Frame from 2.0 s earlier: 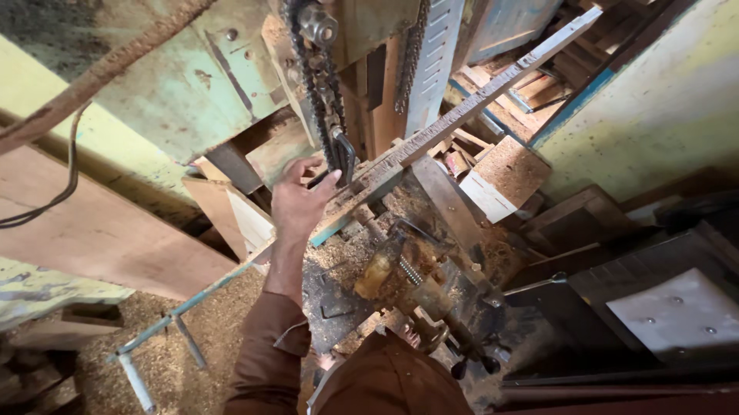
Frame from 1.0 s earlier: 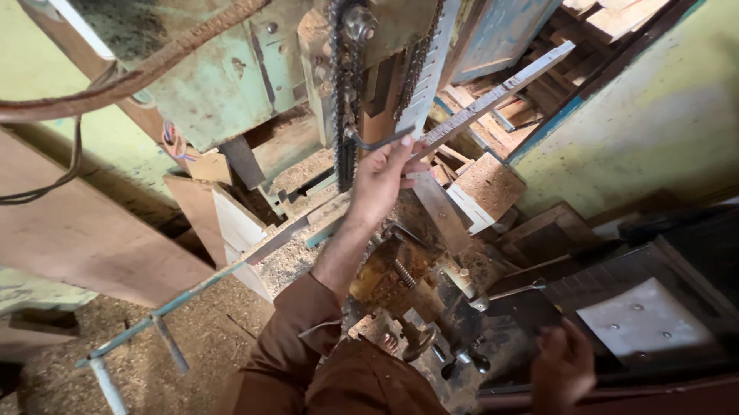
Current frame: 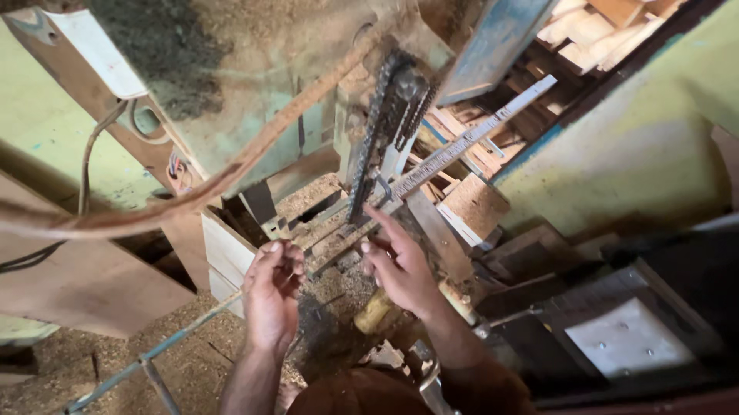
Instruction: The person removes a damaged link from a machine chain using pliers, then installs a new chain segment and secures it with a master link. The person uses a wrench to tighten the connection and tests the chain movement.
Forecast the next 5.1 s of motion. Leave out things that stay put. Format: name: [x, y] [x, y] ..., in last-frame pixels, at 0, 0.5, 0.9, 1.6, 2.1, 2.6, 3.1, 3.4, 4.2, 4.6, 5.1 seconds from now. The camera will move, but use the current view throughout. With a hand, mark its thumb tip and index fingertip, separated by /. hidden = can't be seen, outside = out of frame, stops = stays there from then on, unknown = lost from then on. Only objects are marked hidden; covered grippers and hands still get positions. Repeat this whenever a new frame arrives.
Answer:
large black hex key: [386, 194] [386, 194] [386, 194] [386, 194] [386, 194] [386, 194] [386, 194] [384, 198] [378, 211] [394, 187] [398, 205]
left hand: [276, 249]/[290, 253] [284, 251]/[294, 252] [282, 267]/[293, 266] [282, 269]/[292, 271] [284, 277]/[294, 279] [281, 281]/[292, 282] [282, 287]/[292, 288] [284, 290]/[293, 290] [292, 295]/[302, 298] [294, 294]/[304, 298] [301, 294]/[312, 298]
right hand: [371, 241]/[372, 203] [387, 243]/[381, 204] [387, 239]/[385, 192] [367, 249]/[363, 207] [370, 246]/[360, 207] [370, 242]/[358, 206] [379, 231]/[365, 202] [395, 226]/[384, 187] [394, 212]/[379, 204] [411, 200]/[406, 184] [385, 213]/[380, 217]

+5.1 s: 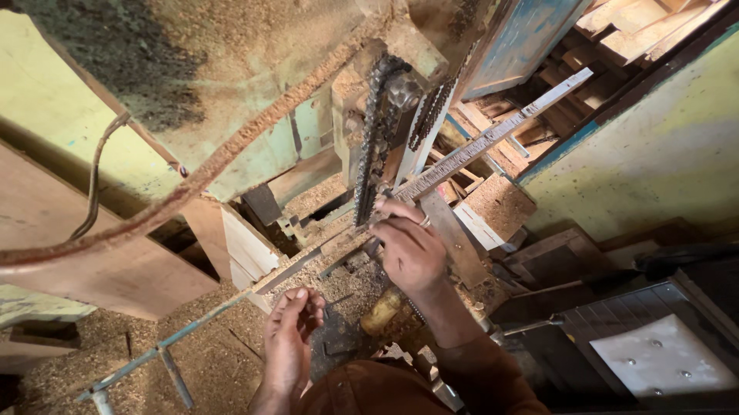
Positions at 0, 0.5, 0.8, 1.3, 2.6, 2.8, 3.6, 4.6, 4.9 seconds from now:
dark cutting chain loop: [375, 138] [375, 138] [375, 138] [375, 138] [388, 161] [390, 157] [387, 150] [385, 140] [384, 132]
large black hex key: [398, 213] [364, 298] hidden hidden hidden hidden hidden [333, 368] [333, 368]
slotted dark metal chain guide bar: [373, 161] [373, 161] [373, 161] [373, 161] [367, 227] [348, 223] [340, 301] stops
left hand: [299, 296]/[310, 301] [330, 283]/[348, 277] [335, 302]/[337, 297] [338, 308]/[321, 296] [350, 232]/[356, 216] [343, 232]/[345, 228] [306, 314]/[314, 317] [386, 128]/[363, 111] [372, 112]/[361, 112]
right hand: [384, 221]/[379, 225] [373, 296]/[362, 299] [345, 331]/[339, 324] [386, 218]/[394, 194] [383, 231]/[375, 223] [389, 231]/[380, 227] [412, 240]/[410, 224] [420, 96]/[416, 80] [414, 106]/[410, 88]

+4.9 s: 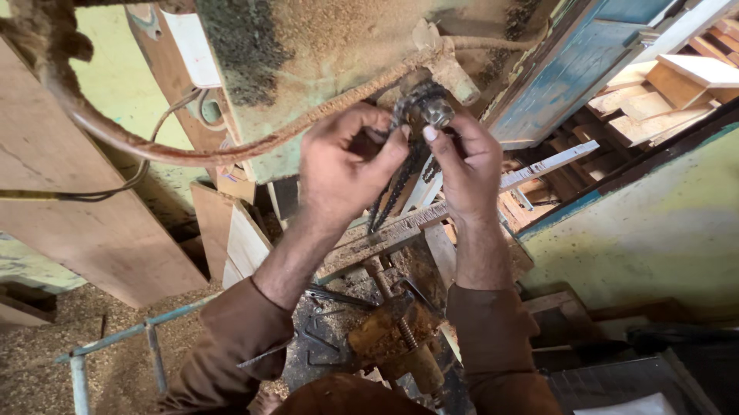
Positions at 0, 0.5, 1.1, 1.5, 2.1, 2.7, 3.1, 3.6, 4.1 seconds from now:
dark cutting chain loop: [401, 156] [444, 183] [450, 269] hidden hidden hidden hidden hidden [424, 263]
silver adjustable wrench: hidden hidden hidden hidden outside outside outside outside [278, 314]
left hand: [399, 129]/[389, 129] [411, 187]/[403, 175] [418, 264]/[410, 264] [348, 332]/[351, 322] outside outside outside outside [259, 336]/[270, 337]
right hand: [431, 134]/[431, 120] [492, 154]/[494, 143] [481, 264]/[482, 257] [452, 246]/[451, 239] [339, 294]/[333, 288] [321, 337]/[318, 326] [300, 370]/[293, 354] outside [359, 386]/[349, 373]

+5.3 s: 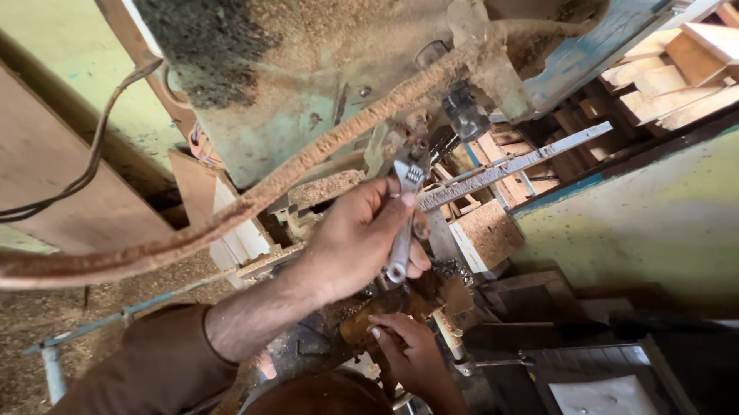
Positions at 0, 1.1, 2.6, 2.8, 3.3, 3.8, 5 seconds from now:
silver adjustable wrench: [403, 219] [426, 195] [421, 129] [414, 123] [398, 110] [392, 108] [405, 119]
left hand: [409, 199]/[419, 211] [416, 179]/[443, 201] [457, 137]/[422, 120] [450, 136]/[419, 125] [441, 136]/[420, 143] [435, 133]/[419, 134] [442, 133]/[414, 124]
right hand: [377, 333]/[373, 320] [493, 257]/[478, 247] [434, 157]/[442, 141] [439, 155]/[447, 135] [435, 150]/[438, 148] [441, 158]/[450, 145] [432, 160]/[449, 146]

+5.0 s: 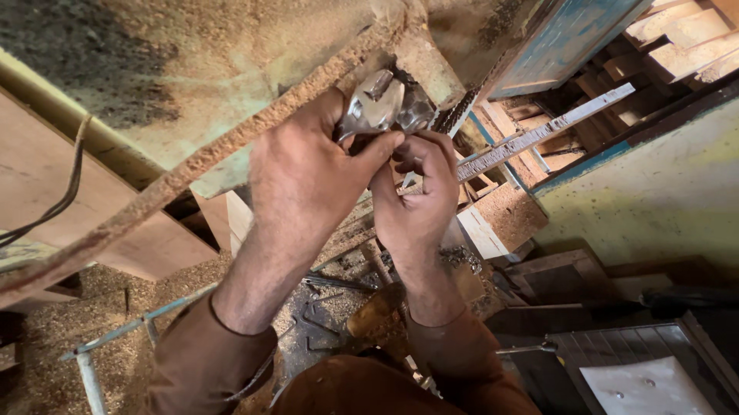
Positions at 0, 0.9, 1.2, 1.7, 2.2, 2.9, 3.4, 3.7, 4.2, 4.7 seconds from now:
silver adjustable wrench: [369, 112] [289, 130] [363, 119] [339, 109] [335, 106] [332, 103] [332, 101] [336, 104] [327, 102] [339, 115]
left hand: [380, 127]/[351, 120] [346, 153]/[337, 154] [375, 131]/[355, 135] [378, 130]/[359, 141] [381, 137]/[368, 136] [376, 136]/[349, 149] [375, 135]/[346, 150] [378, 134]/[369, 135] [377, 136]/[361, 138] [374, 134]/[356, 136]
right hand: [380, 155]/[393, 140] [382, 152]/[391, 134] [382, 158]/[389, 134] [374, 156]/[391, 140] [373, 158]/[393, 150] [370, 160]/[391, 141] [371, 159]/[388, 138] [378, 155]/[384, 150] [403, 143]/[398, 145] [378, 161]/[394, 144]

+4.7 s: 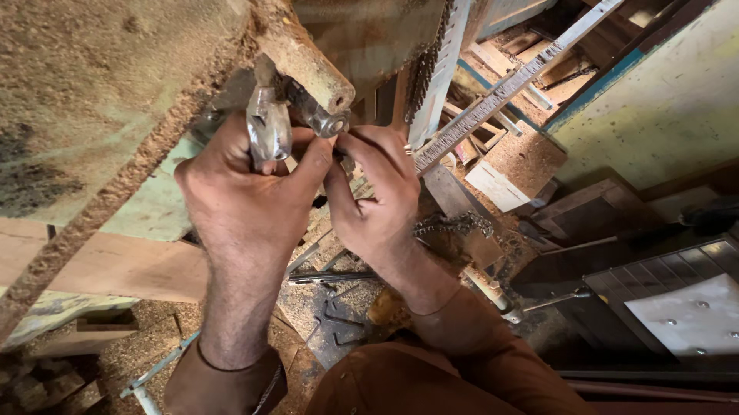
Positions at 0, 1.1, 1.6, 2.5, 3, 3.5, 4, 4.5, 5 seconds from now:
silver adjustable wrench: [268, 124] [275, 316] [287, 333] [331, 303] [332, 301] [332, 298] [332, 296] [309, 324] [309, 331]
left hand: [314, 134]/[294, 142] [281, 323]/[289, 327] [292, 346]/[278, 328] [326, 315]/[320, 304] [328, 266]/[324, 257] unknown
right hand: [332, 160]/[340, 138] [387, 281]/[380, 267] [384, 255]/[382, 233] [372, 139]/[367, 132] [457, 127]/[454, 118] [481, 103]/[481, 93] [554, 154]/[554, 153] [481, 265]/[487, 261] [368, 302]/[373, 286]

